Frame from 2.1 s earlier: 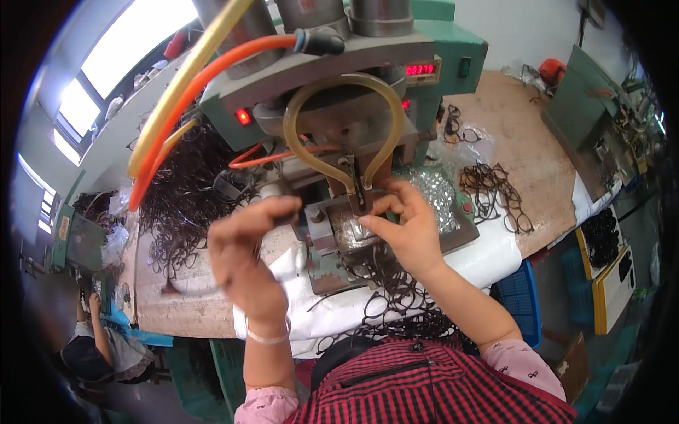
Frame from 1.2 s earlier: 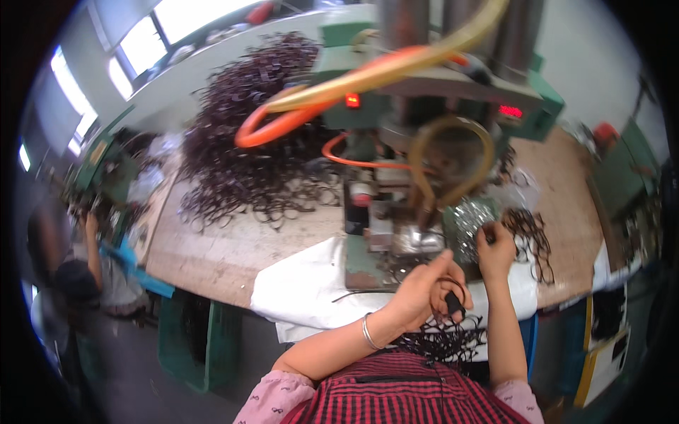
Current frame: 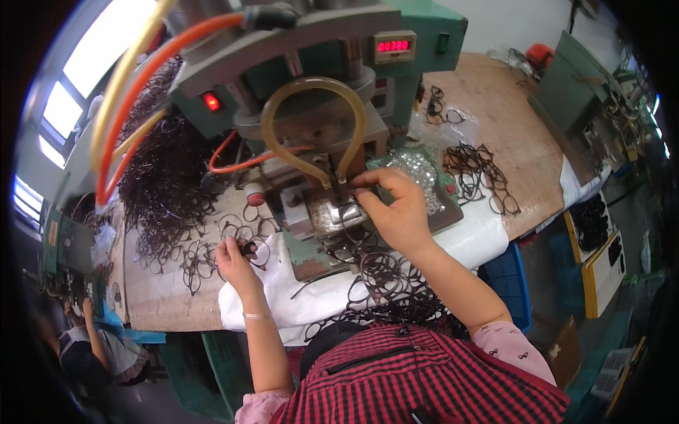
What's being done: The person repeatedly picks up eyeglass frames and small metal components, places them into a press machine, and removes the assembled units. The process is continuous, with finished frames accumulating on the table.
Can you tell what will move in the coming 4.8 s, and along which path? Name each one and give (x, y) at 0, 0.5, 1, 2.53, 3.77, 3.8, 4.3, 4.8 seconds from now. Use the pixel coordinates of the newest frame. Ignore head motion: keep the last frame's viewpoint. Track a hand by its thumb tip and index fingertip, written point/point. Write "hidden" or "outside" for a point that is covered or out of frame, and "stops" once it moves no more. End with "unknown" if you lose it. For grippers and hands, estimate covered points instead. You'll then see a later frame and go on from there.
dark eyeglass frame: (246, 248) (229, 189) (353, 228) (356, 237) hidden hidden hidden hidden
dark eyeglass frame: hidden hidden (252, 221) (234, 241) (238, 214) (252, 235) (358, 224) (357, 223)
left hand: (229, 234)/(234, 238) (227, 202)/(222, 201) (354, 262)/(349, 272) (221, 227)/(224, 223) (224, 242)/(226, 206) (254, 258)/(256, 230) (372, 258)/(387, 252) (338, 259)/(362, 245)
right hand: (365, 192)/(360, 183) (342, 202)/(349, 173) (427, 199)/(429, 191) (359, 198)/(365, 172) (348, 212)/(358, 168) (354, 218)/(359, 174) (421, 188)/(423, 185) (414, 185)/(415, 178)

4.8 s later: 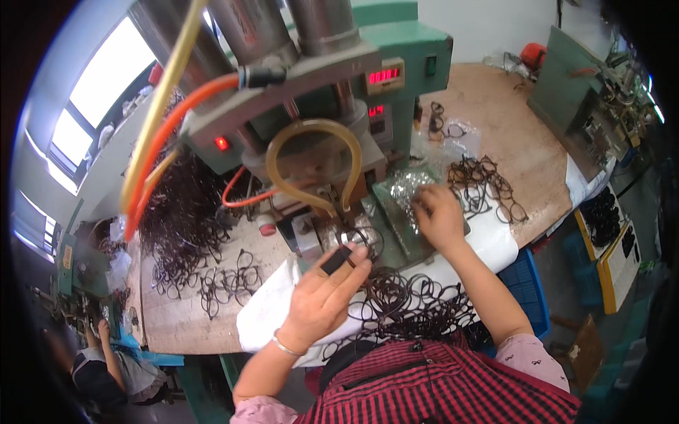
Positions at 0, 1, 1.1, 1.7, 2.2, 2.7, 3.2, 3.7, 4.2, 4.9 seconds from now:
dark eyeglass frame: hidden (304, 295) (295, 314) (234, 224) (242, 224) (253, 219) (267, 249) (252, 222) (293, 273) (358, 249)
left hand: (348, 280)/(369, 266) (300, 306)/(291, 300) (318, 313)/(306, 308) (234, 232)/(227, 226) (240, 235)/(237, 228) (261, 234)/(243, 230) (271, 258)/(254, 258) (252, 234)/(242, 228) (304, 276)/(294, 274) (369, 277)/(376, 279)
right hand: (419, 204)/(419, 197) (415, 207)/(416, 202) (409, 206)/(409, 201) (348, 230)/(362, 204) (349, 230)/(360, 206) (350, 229)/(364, 204) (344, 231)/(358, 201) (351, 229)/(361, 199) (372, 219)/(366, 194) (403, 194)/(405, 190)

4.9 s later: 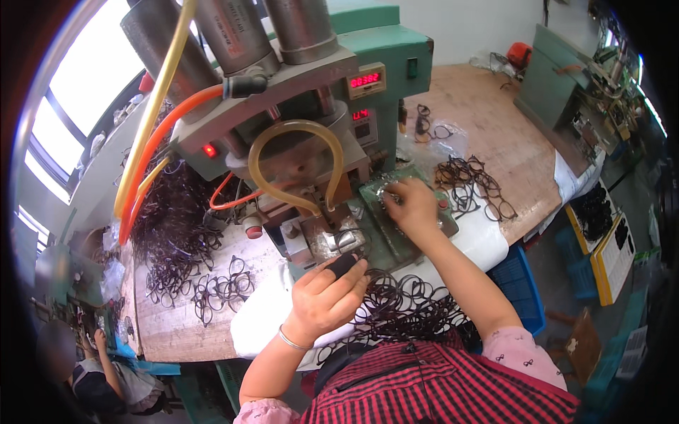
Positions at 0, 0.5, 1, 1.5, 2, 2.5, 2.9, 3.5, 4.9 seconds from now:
dark eyeglass frame: (240, 276) (240, 276) (246, 266) (260, 293) (212, 277) (346, 313) (360, 267) (374, 238) hidden
dark eyeglass frame: hidden hidden hidden hidden hidden (228, 304) (228, 304) (228, 304) (351, 250)
left hand: (360, 277)/(367, 279) (201, 285)/(200, 282) (252, 266)/(238, 273) (284, 285)/(289, 281) (229, 252)/(239, 236) (327, 276)/(355, 279) (351, 253)/(381, 262) (207, 302)/(200, 300) (351, 281)/(347, 281)
right hand: (391, 196)/(394, 192) (421, 199)/(420, 198) (411, 216)/(411, 210) (390, 208)/(389, 200) (338, 232)/(349, 210) (392, 219)/(391, 202) (407, 209)/(410, 205) (410, 200)/(409, 193) (389, 217)/(390, 200)

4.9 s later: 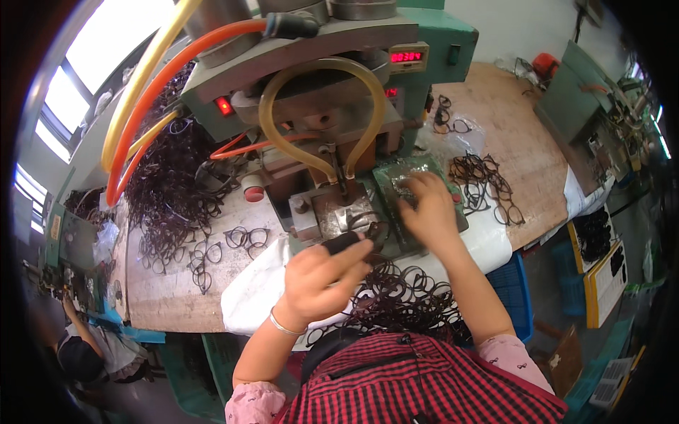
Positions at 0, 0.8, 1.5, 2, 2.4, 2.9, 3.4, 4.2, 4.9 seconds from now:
dark eyeglass frame: (247, 238) (247, 238) (247, 234) (245, 192) (361, 237) (365, 234) (361, 238) (361, 238) hidden
dark eyeglass frame: hidden hidden hidden hidden (206, 255) (206, 255) (206, 255) (255, 237) (238, 189)
bunch of dark eyeglass frames: (408, 299) (419, 302) (410, 318) stops
left hand: (358, 266)/(355, 266) (406, 349)/(394, 302) (240, 234)/(235, 246) (252, 202)/(232, 202) (364, 268)/(363, 274) (381, 269)/(375, 270) (198, 273)/(201, 265) (243, 235)/(243, 231) (244, 199)/(235, 192)
right hand: (401, 203)/(404, 186) (434, 191)/(436, 187) (368, 201)/(368, 183) (348, 210)/(357, 176) (438, 225)/(442, 214) (430, 193)/(433, 188) (409, 200)/(409, 195) (362, 205)/(365, 187) (354, 207)/(363, 185)

